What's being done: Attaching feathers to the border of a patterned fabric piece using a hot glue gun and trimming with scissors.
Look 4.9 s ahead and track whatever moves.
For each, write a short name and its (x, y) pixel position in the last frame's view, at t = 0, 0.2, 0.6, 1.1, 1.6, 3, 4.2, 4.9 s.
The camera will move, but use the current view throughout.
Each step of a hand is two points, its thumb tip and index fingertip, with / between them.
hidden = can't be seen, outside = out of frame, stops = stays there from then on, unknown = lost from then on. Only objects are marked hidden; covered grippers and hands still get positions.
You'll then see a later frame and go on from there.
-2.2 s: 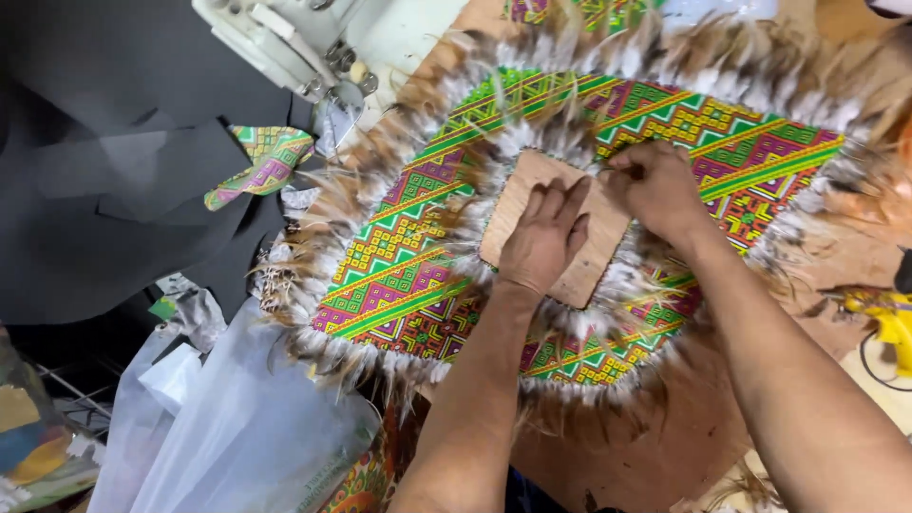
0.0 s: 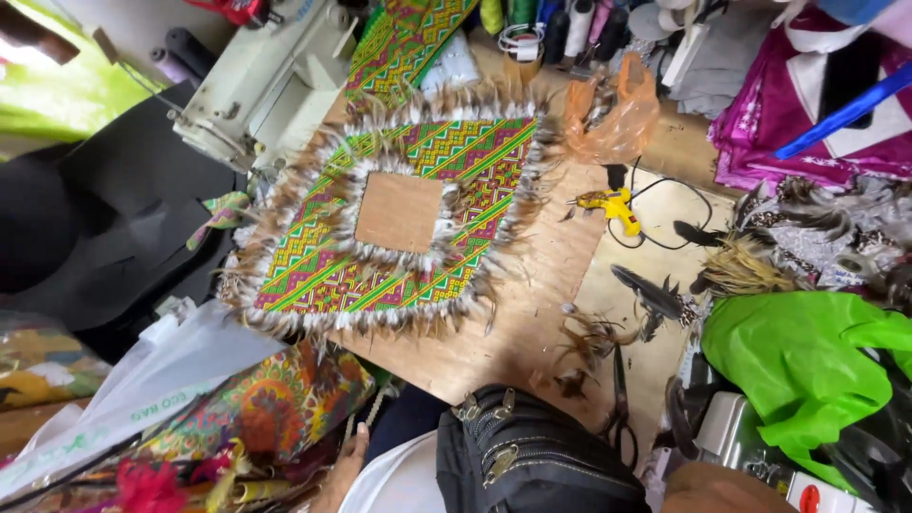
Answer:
yellow hot glue gun: (613, 207) (613, 207) (613, 207) (616, 211) (514, 166) (437, 153) (623, 199) (621, 200)
left hand: (361, 422)/(364, 435) (379, 395)/(388, 405) (423, 343)/(422, 365) (405, 308)/(413, 352) (408, 206)/(386, 194) (422, 226)/(403, 197) (402, 210)/(399, 210) (477, 275)/(478, 270)

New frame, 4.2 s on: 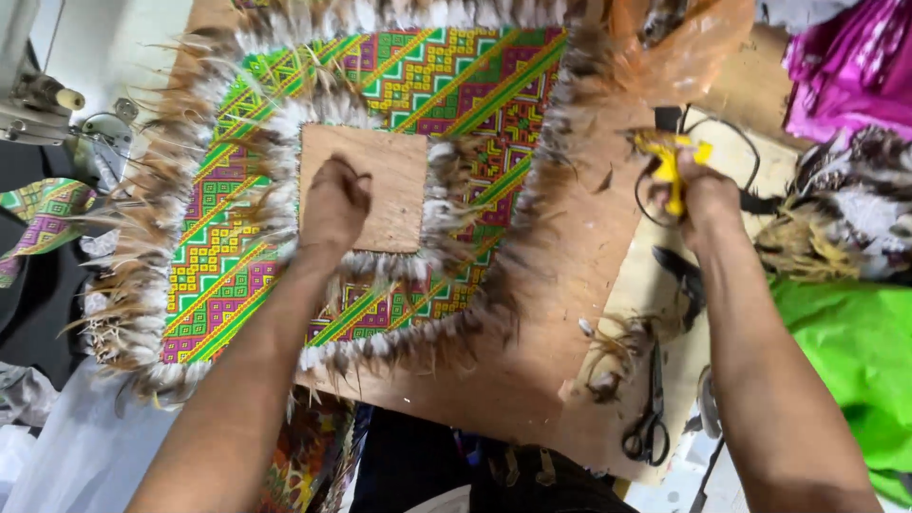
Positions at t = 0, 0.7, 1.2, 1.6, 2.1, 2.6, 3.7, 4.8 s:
small brown and white feather: hidden (597, 239) (482, 243) (403, 152) (384, 115) (379, 113) (368, 92) hidden
left hand: (362, 182)/(357, 182) (512, 309)/(510, 298) (459, 244)/(469, 241) (372, 176)/(379, 179) (391, 199)/(389, 193) (389, 196)/(387, 190) (386, 195)/(386, 188) (553, 326)/(535, 381)
right hand: (679, 151)/(670, 158) (599, 247)/(596, 242) (501, 271)/(500, 228) (406, 153)/(411, 150) (380, 119)/(378, 110) (373, 120)/(370, 109) (358, 93)/(370, 95) (597, 358)/(613, 346)

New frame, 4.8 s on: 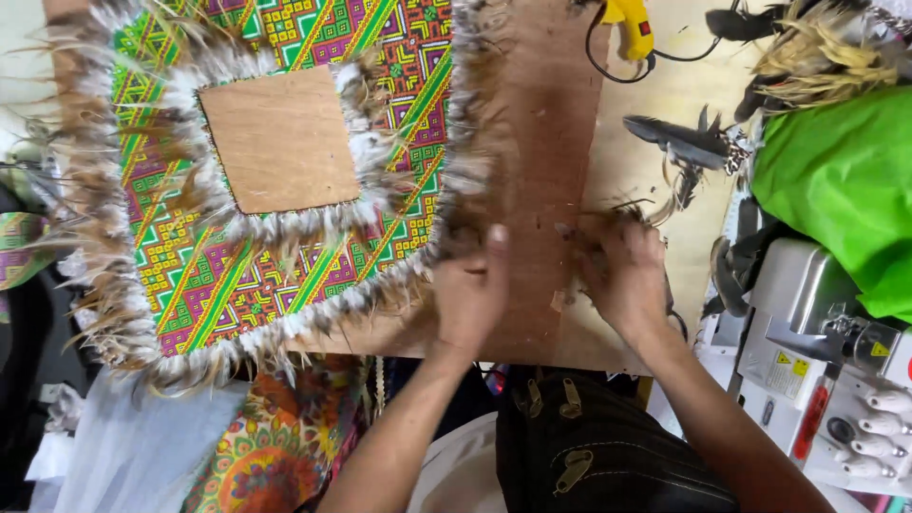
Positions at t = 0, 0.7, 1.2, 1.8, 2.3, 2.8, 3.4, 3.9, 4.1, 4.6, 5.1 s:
small brown and white feather: hidden hidden (565, 251) (578, 215) (517, 232) (584, 223) (498, 194) (325, 81) (261, 41) (256, 54) (250, 58)
left hand: (504, 234)/(501, 295) (538, 253)/(534, 240) (549, 259)/(555, 230) (559, 216)/(573, 217) (510, 237)/(508, 233) (578, 230)/(576, 221) (491, 195)/(491, 191) (309, 157)/(317, 158) (291, 157)/(296, 156) (296, 157)/(302, 153) (297, 156)/(304, 151)
right hand: (579, 256)/(595, 240) (578, 251)/(598, 236) (586, 247)/(593, 242) (673, 213)/(681, 197) (607, 191)/(602, 188) (606, 177)/(606, 179) (484, 195)/(495, 185) (343, 76)/(342, 74) (272, 44)/(269, 47) (270, 63)/(264, 54) (261, 68)/(250, 56)

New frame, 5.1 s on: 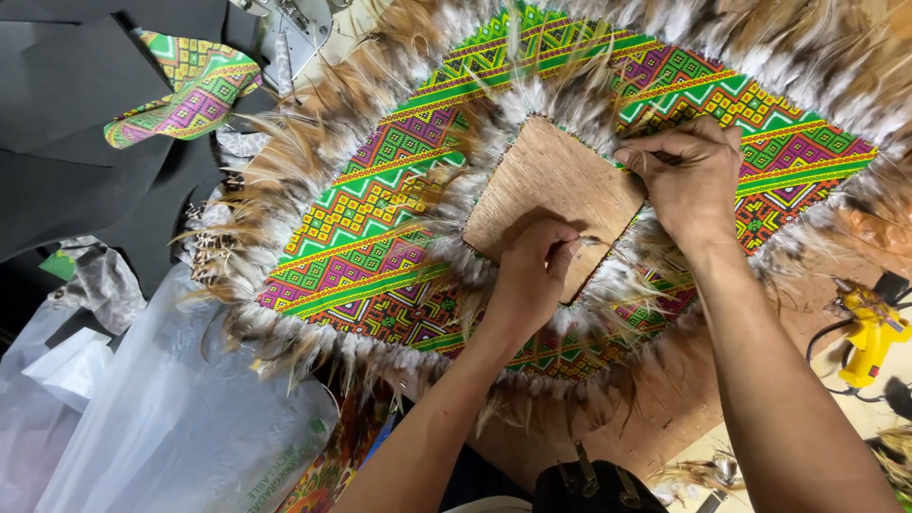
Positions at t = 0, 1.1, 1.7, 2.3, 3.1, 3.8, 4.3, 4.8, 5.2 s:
small brown and white feather: (587, 239) (624, 209) (650, 122) (653, 123) hidden hidden hidden hidden hidden
small brown and white feather: hidden hidden hidden hidden hidden (722, 489) (759, 507) (782, 510) outside
left hand: (572, 241)/(574, 237) (603, 219)/(607, 206) (596, 193)/(591, 180) (595, 195)/(592, 184) (651, 465)/(656, 446) (666, 510)/(661, 490) outside/(719, 495) outside outside/(739, 505)
right hand: (615, 148)/(621, 134) (627, 220)/(627, 210) (632, 153)/(638, 148) (640, 150)/(648, 146) outside/(734, 508) (730, 489)/(716, 478) (767, 509)/(758, 496) outside outside

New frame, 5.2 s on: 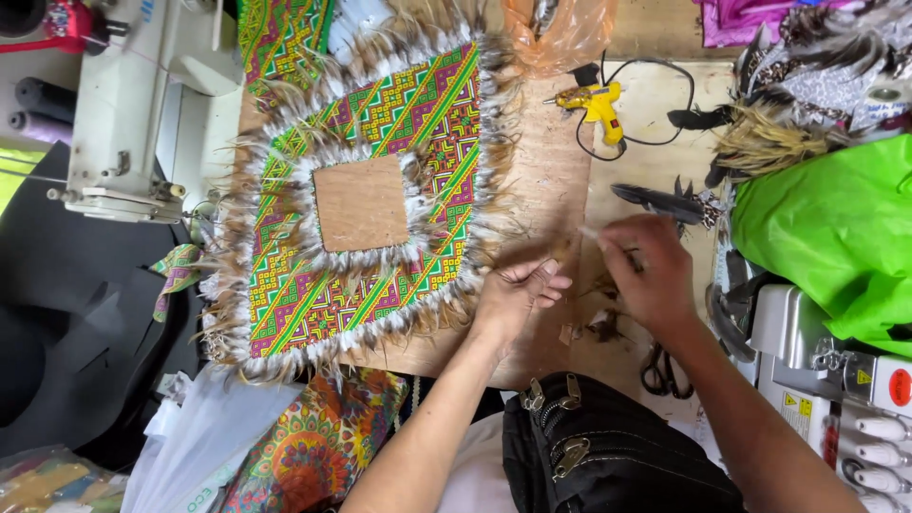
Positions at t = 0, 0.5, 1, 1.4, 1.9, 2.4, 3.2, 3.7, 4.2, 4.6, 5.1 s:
small brown and white feather: (587, 234) (582, 253) (576, 276) (579, 267) (571, 254) (553, 246) (451, 229) (373, 187) (372, 142) stops
left hand: (554, 264)/(558, 263) (549, 261)/(559, 257) (537, 251)/(555, 273) (575, 279)/(575, 281) (550, 267)/(544, 264) (527, 251)/(531, 247) (451, 228)/(457, 225) (360, 189)/(369, 185) (349, 177)/(357, 175) (352, 179)/(360, 176) (356, 181)/(362, 176)
right hand: (606, 237)/(608, 230) (597, 262)/(595, 257) (592, 281)/(588, 275) (592, 278)/(589, 273) (585, 299)/(578, 285) (575, 283)/(589, 281) (453, 226)/(455, 220) (373, 180)/(377, 179) (378, 145)/(377, 147) stops

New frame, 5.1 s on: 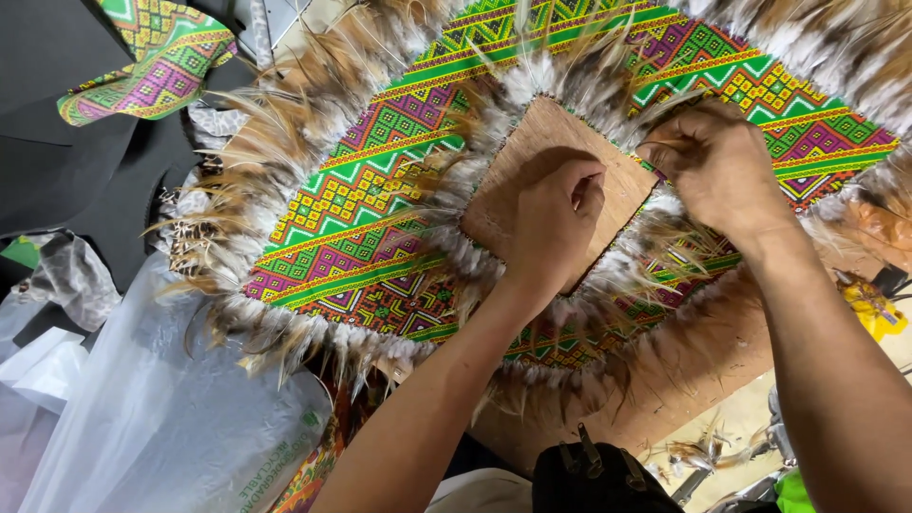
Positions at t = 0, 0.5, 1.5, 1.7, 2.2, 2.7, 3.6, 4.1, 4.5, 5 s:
yellow hot glue gun: (875, 309) (875, 309) (870, 320) (823, 238) (763, 180) (752, 170) (774, 189) outside (834, 333) (834, 333)
left hand: (598, 184)/(601, 171) (600, 183)/(601, 174) (593, 197)/(608, 184) (595, 195)/(610, 189) (597, 195)/(608, 184) (595, 195)/(608, 183) (594, 195)/(606, 182) (606, 195)/(616, 188) (693, 392)/(686, 403) (648, 499)/(644, 486)
right hand: (651, 152)/(646, 147) (649, 152)/(651, 137) (882, 341)/(898, 329) (836, 246)/(846, 243) (761, 192)/(782, 188) (744, 179)/(768, 182) (777, 201)/(801, 185) outside (902, 416)/outside (722, 493)/(738, 480)

